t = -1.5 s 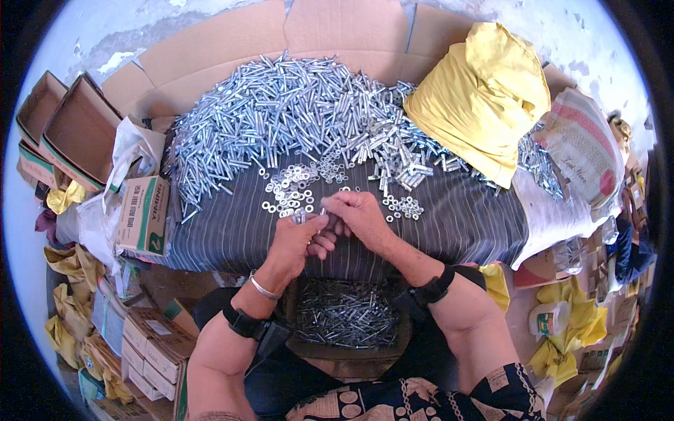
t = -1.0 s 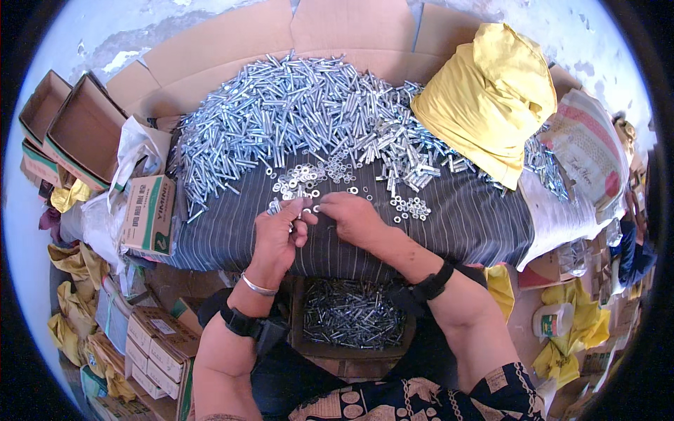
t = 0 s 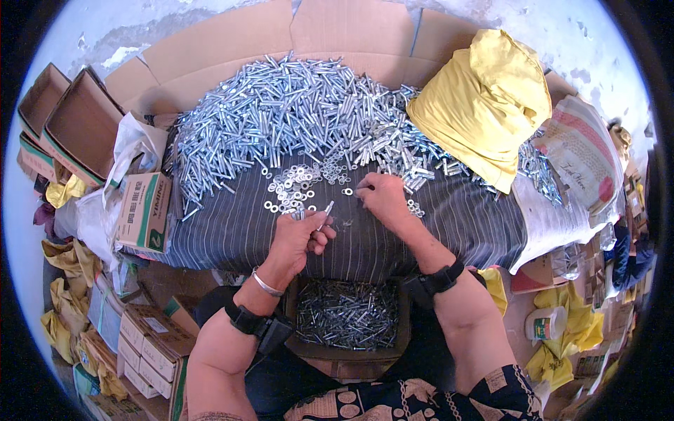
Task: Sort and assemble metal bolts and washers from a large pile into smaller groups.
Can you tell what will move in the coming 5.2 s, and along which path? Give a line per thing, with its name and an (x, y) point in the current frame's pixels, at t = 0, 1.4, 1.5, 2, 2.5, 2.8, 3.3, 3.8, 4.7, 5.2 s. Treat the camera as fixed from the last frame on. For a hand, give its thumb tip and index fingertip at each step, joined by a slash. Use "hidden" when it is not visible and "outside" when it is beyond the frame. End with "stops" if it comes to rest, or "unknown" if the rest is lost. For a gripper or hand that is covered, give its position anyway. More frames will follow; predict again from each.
right hand: (360, 190)/(362, 187) (365, 202)/(366, 201) (366, 201)/(368, 198) (356, 199)/(358, 199) (341, 216)/(342, 211) (374, 192)/(377, 187) (406, 226)/(425, 205) (364, 207)/(379, 192) (347, 197)/(352, 199) (340, 206)/(338, 203)

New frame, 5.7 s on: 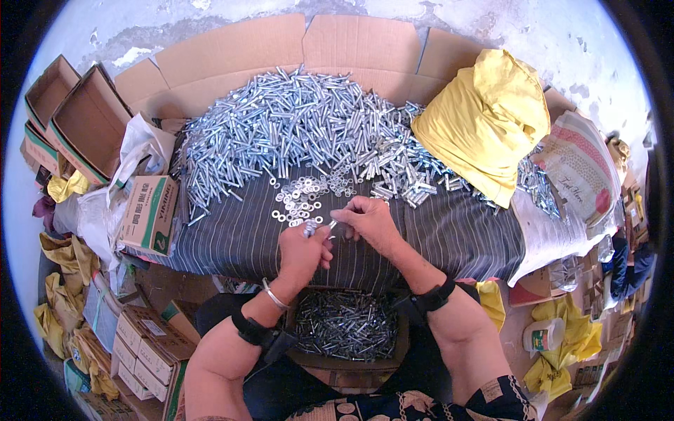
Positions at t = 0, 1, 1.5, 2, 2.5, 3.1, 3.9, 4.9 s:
bunch of steel bolts: (309, 229) (330, 245) (315, 236) (317, 234) (309, 232) (272, 219) (291, 225) (290, 227)
steel anchor bolt: hidden hidden (333, 233) (336, 228) (325, 228) (294, 218) (319, 217) (319, 220)
metal sleeve: hidden hidden (361, 192) (348, 203) hidden hidden hidden hidden
left hand: (328, 229)/(328, 236) (345, 258)/(340, 269) (337, 235)/(345, 242) (339, 233)/(342, 247) (332, 229)/(338, 239) (295, 211)/(305, 216) (315, 221)/(321, 227) (315, 224)/(321, 231)
right hand: (337, 215)/(342, 220) (387, 192)/(385, 187) (369, 200)/(367, 194) (352, 208)/(345, 191) (336, 221)/(335, 223) (336, 222)/(322, 211) (342, 192)/(343, 192) (346, 210)/(349, 208)

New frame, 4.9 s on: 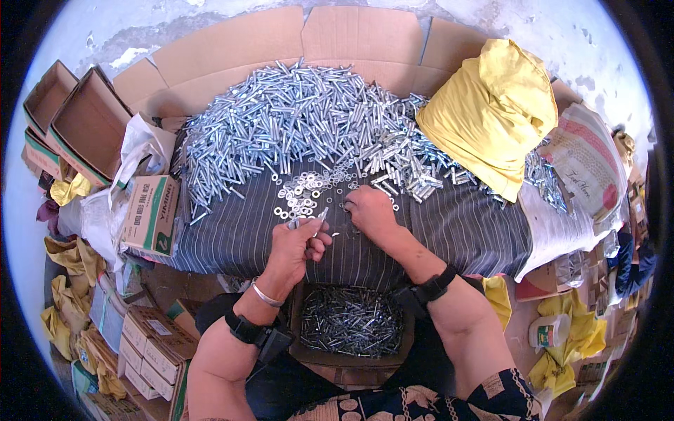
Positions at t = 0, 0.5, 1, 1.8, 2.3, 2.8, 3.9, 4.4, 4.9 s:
bunch of steel bolts: (293, 224) (299, 225) (303, 227) (301, 222) (306, 224) (308, 224) (286, 216) (328, 234) (319, 230)
steel anchor bolt: (322, 217) (330, 220) (330, 228) (331, 220) (337, 220) (336, 223) (319, 214) hidden hidden
metal sleeve: hidden hidden hidden hidden hidden hidden hidden (376, 187) (349, 207)
left hand: (317, 221)/(324, 228) (325, 222)/(330, 230) (327, 226)/(333, 233) (325, 222)/(331, 231) (332, 223)/(336, 232) (332, 225)/(336, 233) (306, 210)/(313, 220) (347, 238)/(348, 253) (342, 230)/(347, 241)
right hand: (350, 205)/(352, 203) (347, 206)/(348, 207) (340, 222)/(338, 217) (364, 202)/(372, 201) (348, 209)/(352, 216) (346, 214)/(346, 214) (332, 227)/(328, 202) (382, 193)/(381, 187) (357, 195)/(352, 194)

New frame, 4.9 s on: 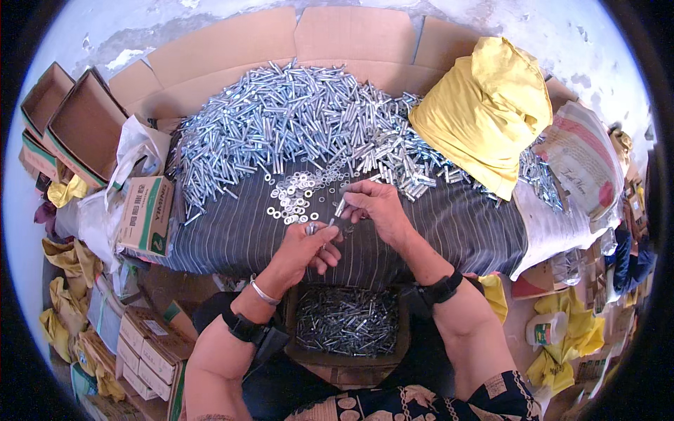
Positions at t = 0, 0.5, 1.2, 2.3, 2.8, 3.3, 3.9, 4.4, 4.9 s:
bunch of steel bolts: (311, 229) (298, 225) (288, 221) (303, 224) (297, 221) (305, 222) (303, 223) (314, 226) (285, 216)
steel anchor bolt: (331, 223) (324, 220) (316, 215) (329, 226) (326, 217) (334, 218) (333, 219) (330, 214) (314, 212)
left hand: (334, 229)/(339, 240) (322, 228)/(327, 235) (312, 217)/(319, 227) (327, 225)/(331, 232) (321, 220)/(326, 228) (328, 222)/(332, 231) (327, 224)/(331, 233) (326, 224)/(324, 231) (305, 212)/(310, 222)
right hand: (349, 195)/(343, 193) (339, 208)/(336, 209) (349, 199)/(353, 194) (338, 216)/(338, 213) (371, 195)/(371, 191) (352, 204)/(357, 201) (343, 211)/(340, 209) (339, 200)/(350, 212) (331, 217)/(328, 199)

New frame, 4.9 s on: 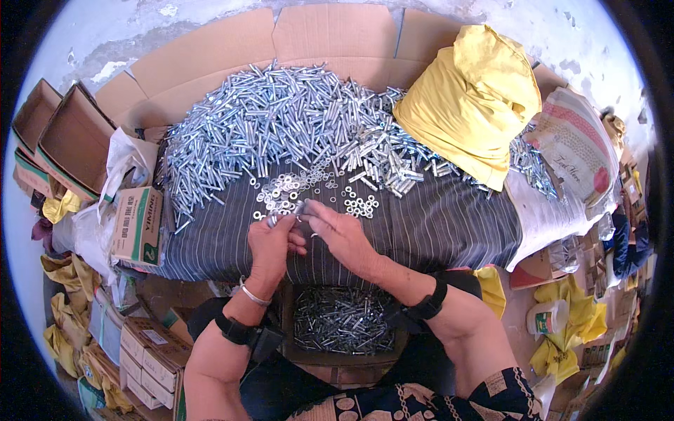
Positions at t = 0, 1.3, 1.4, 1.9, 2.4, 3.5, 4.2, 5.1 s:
bunch of steel bolts: (272, 220) (294, 230) (286, 224) (267, 220) (275, 222) (258, 219) (265, 221) (280, 225)
steel anchor bolt: hidden (315, 224) (306, 213) (288, 208) (297, 209) (283, 218) (291, 215) (307, 217)
metal sleeve: hidden (324, 209) (330, 199) (311, 212) (309, 211) hidden hidden hidden
left hand: (291, 214)/(297, 224) (315, 229)/(320, 239) (310, 221)/(318, 228) (287, 208)/(290, 200) (295, 212)/(300, 200) (279, 211)/(288, 214) (287, 214)/(296, 218) (302, 222)/(307, 228)
right hand: (316, 218)/(313, 200) (333, 198)/(331, 197) (341, 190)/(338, 189) (326, 204)/(322, 203) (323, 203)/(320, 209) (307, 220)/(306, 216) (332, 199)/(332, 194) (322, 202)/(323, 200)

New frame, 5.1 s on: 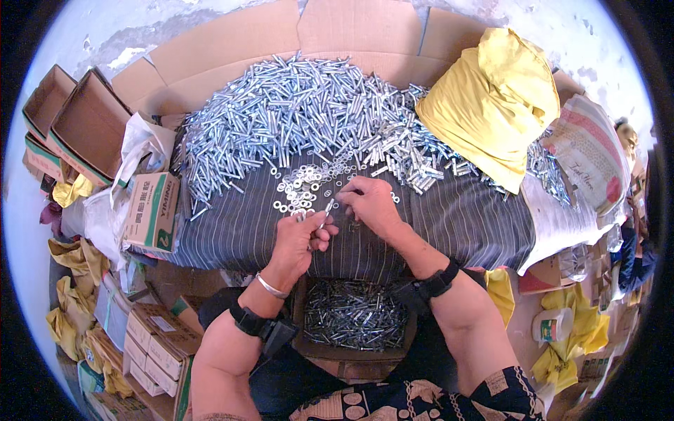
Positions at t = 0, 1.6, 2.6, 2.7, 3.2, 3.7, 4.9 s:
right hand: (343, 195)/(344, 193) (357, 189)/(365, 189) (347, 196)/(348, 199) (347, 197)/(347, 200) (344, 201)/(341, 198) (358, 174)/(350, 190) (364, 180)/(359, 175)

